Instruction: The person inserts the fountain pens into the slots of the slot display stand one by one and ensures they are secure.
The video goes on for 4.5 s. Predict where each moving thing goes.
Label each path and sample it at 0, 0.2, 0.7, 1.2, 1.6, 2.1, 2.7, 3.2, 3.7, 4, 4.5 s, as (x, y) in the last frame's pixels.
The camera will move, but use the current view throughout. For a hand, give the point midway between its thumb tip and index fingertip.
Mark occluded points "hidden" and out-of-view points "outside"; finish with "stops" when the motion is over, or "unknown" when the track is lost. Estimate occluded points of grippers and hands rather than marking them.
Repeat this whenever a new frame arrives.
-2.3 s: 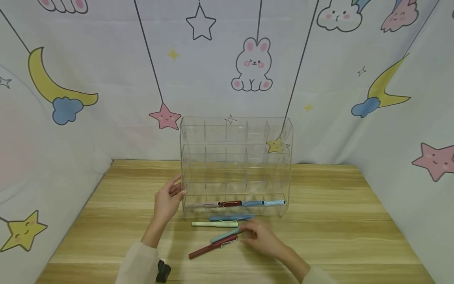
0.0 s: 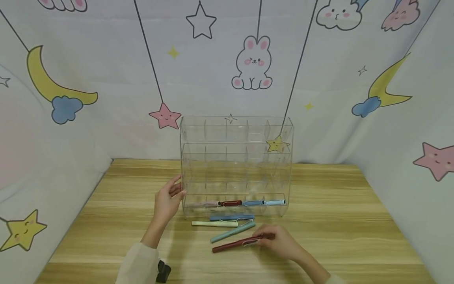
dark red fountain pen: (238, 243) (249, 239) (276, 227) (302, 206) (306, 200) (285, 203) stops
right hand: (249, 238) (260, 231) (287, 218) (315, 200) (314, 196) (291, 199) (292, 200) (292, 200) (277, 221) (254, 231) (242, 226)

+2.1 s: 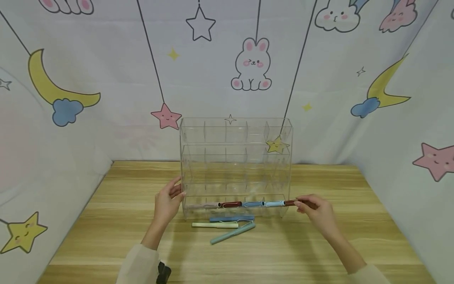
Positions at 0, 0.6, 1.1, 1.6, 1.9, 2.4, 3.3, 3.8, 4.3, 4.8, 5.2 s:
teal fountain pen: (233, 233) (233, 233) (233, 233) (233, 233) (233, 233) (233, 233) (235, 242) (236, 242) (236, 237) (236, 246) (237, 236)
right hand: (291, 200) (292, 200) (292, 200) (277, 222) (255, 232) (242, 227) (245, 236) (247, 239) (248, 237) (249, 240) (252, 228)

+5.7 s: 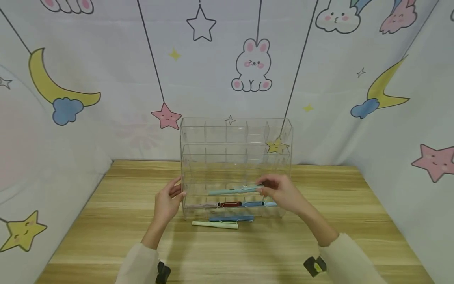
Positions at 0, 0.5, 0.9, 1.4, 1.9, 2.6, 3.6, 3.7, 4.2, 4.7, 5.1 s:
teal fountain pen: (235, 191) (223, 179) (213, 179) (204, 180) stops
pale cream-green fountain pen: (215, 225) (215, 225) (215, 225) (215, 225) (215, 225) (215, 225) (215, 224) (215, 224) (215, 224) (215, 227) (213, 235)
right hand: (251, 188) (234, 176) (223, 176) (213, 175) (213, 175) (214, 178) (230, 225) (231, 225) (229, 224) (229, 228) (229, 234)

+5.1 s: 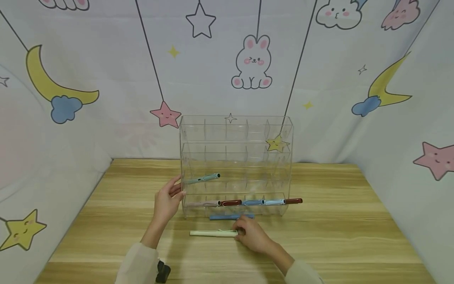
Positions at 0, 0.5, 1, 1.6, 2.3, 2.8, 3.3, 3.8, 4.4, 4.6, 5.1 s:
pale cream-green fountain pen: (214, 234) (214, 236) (214, 235) (220, 235) (232, 198) (243, 178) (235, 178) (226, 179) stops
right hand: (229, 233) (229, 233) (228, 234) (231, 228) (247, 194) (256, 176) (244, 174) (235, 175) stops

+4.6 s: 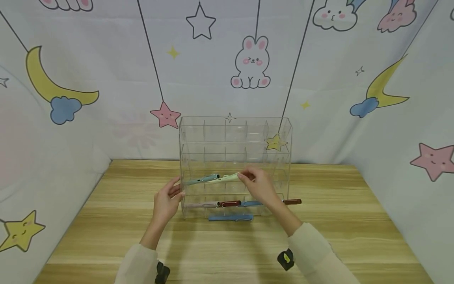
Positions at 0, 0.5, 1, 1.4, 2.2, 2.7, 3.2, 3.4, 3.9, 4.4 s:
blue fountain pen: (231, 217) (231, 217) (231, 217) (231, 217) (231, 217) (231, 218) (231, 224) (232, 227) (233, 231) (234, 231)
right hand: (235, 175) (235, 175) (236, 194) (239, 218) (243, 222) (242, 221) (241, 226) (241, 228) (242, 232) (245, 229)

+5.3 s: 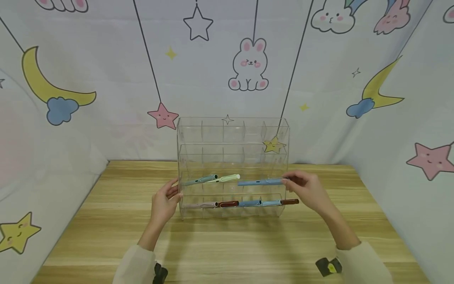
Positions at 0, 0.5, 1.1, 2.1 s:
blue fountain pen: (262, 182) (251, 179) (242, 180) (242, 180)
right hand: (277, 179) (263, 175) (250, 174) (253, 176)

